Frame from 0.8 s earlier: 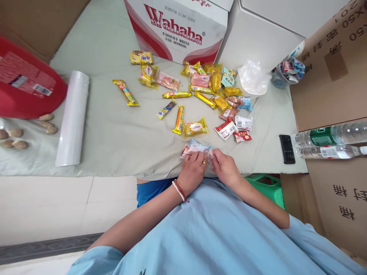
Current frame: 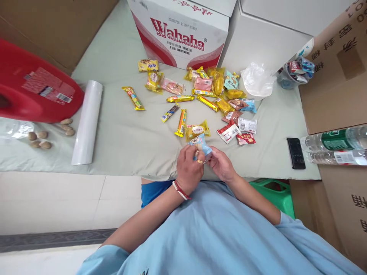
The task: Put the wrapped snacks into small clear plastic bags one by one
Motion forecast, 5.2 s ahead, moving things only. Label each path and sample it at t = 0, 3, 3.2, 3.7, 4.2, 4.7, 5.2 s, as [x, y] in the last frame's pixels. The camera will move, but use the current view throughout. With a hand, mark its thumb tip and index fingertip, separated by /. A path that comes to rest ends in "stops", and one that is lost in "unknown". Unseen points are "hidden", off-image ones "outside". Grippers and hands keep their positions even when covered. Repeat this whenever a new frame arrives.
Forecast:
light blue snack bundle in clear plastic: [201, 147] hidden hidden [297, 78] stops
clear plastic wrap: hidden [275, 82] [283, 81] [216, 146] [211, 151] [209, 150] [215, 154]
left hand: [200, 159]/[204, 153] [165, 154]/[167, 154] [165, 156]/[167, 155] [208, 146]/[206, 145] [202, 148]/[197, 150] [202, 153]/[195, 148] [197, 154]/[193, 150]
right hand: [209, 150]/[203, 152] [270, 82]/[274, 83] [285, 85]/[290, 85] [215, 151]/[217, 149] [220, 146]/[218, 142] [218, 146]/[219, 145] [218, 146]/[218, 147]

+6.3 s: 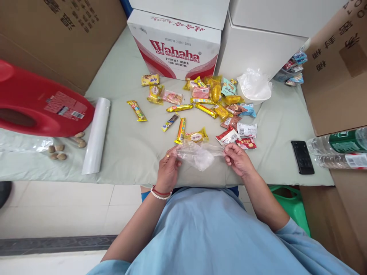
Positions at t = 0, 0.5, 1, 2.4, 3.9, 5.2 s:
clear plastic wrap: [201, 156] [194, 170] [191, 171] [203, 167] [197, 163] [197, 163]
yellow cake packet: [196, 137] [196, 137] [196, 137] [196, 137] [195, 138] [186, 160]
left hand: [177, 151]/[180, 149] [163, 158]/[163, 162] [171, 160]/[169, 166] [169, 176]/[174, 174] [180, 163]/[184, 158] [175, 157]/[173, 144]
right hand: [224, 148]/[227, 151] [225, 155]/[227, 155] [211, 158]/[209, 159] [215, 138]/[218, 146] [197, 135]/[188, 129] [247, 148]/[242, 140]

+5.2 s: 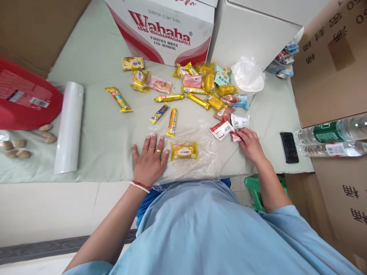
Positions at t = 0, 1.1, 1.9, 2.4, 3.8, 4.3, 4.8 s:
clear plastic wrap: [192, 155] [192, 155] [192, 155] [192, 155] [192, 155] [179, 157] [181, 154]
small red snack packet: [236, 136] [179, 159] [178, 153] [183, 138] [173, 156] [175, 154] [175, 154]
left hand: [167, 151]/[164, 137] [166, 162]/[163, 147] [162, 157]/[158, 143] [162, 158]/[158, 144] [160, 157]/[156, 143] [147, 182]/[149, 173] [158, 190]/[163, 188]
right hand: [240, 140]/[236, 133] [183, 163]/[171, 157] [183, 158]/[170, 149] [181, 143]/[179, 132] [174, 164]/[167, 152] [201, 173]/[193, 167] [210, 175]/[206, 176]

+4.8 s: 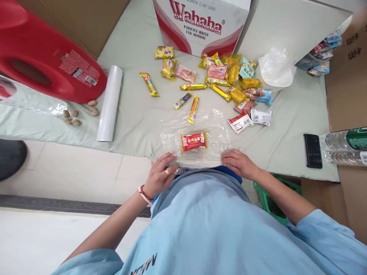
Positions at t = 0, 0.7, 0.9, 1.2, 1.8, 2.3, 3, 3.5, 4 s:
clear plastic wrap: [196, 142] [193, 134] [192, 135] [193, 133] [191, 138] [189, 141] [194, 136] [201, 140] [191, 139]
left hand: [175, 169]/[180, 168] [156, 132]/[151, 128] [158, 141]/[160, 132] [196, 140]/[195, 138] [193, 144]/[193, 149] [152, 122]/[158, 122] [195, 141]/[198, 138] [195, 148]/[198, 137] [184, 144]/[186, 138]
right hand: [225, 164]/[220, 164] [216, 132]/[217, 135] [215, 126]/[215, 123] [196, 120]/[196, 111] [196, 145]/[187, 141] [197, 149]/[183, 149] [202, 148]/[194, 148] [216, 143]/[217, 142] [196, 134]/[193, 136]

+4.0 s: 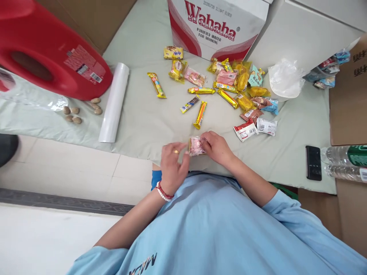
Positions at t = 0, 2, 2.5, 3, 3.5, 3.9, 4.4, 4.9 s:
clear plastic wrap: [197, 145] hidden [328, 84] stops
yellow cake packet: [196, 146] hidden [328, 84] stops
clear plastic wrap: hidden hidden hidden [258, 115] [226, 148] [225, 149] [214, 147] [216, 145]

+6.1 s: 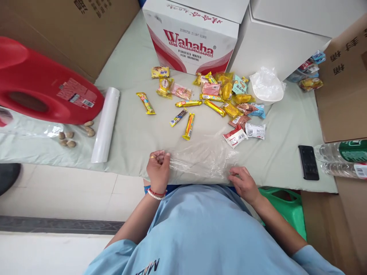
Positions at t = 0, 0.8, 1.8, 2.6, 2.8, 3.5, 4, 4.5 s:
clear plastic wrap: [202, 158] [214, 160] [202, 162] [207, 160] [211, 161] [208, 164] stops
red and white snack packet: [235, 137] [235, 137] [192, 159] [203, 159] [203, 159] [214, 156] [206, 160] [206, 160]
dark blue snack stick: [178, 118] [178, 118] [178, 118] [178, 118] [178, 118] [178, 118] [175, 120] [208, 136]
left hand: [168, 153]/[163, 152] [197, 157]/[199, 145] [178, 158]/[178, 145] [189, 154]/[191, 142] [189, 157]/[189, 142] [191, 161]/[188, 145] stops
right hand: [233, 179]/[225, 180] [251, 171]/[243, 171] [196, 172]/[190, 152] [232, 180]/[223, 177] [239, 175]/[230, 172] [215, 165]/[211, 151] [182, 119]/[177, 119] [206, 141]/[201, 136]

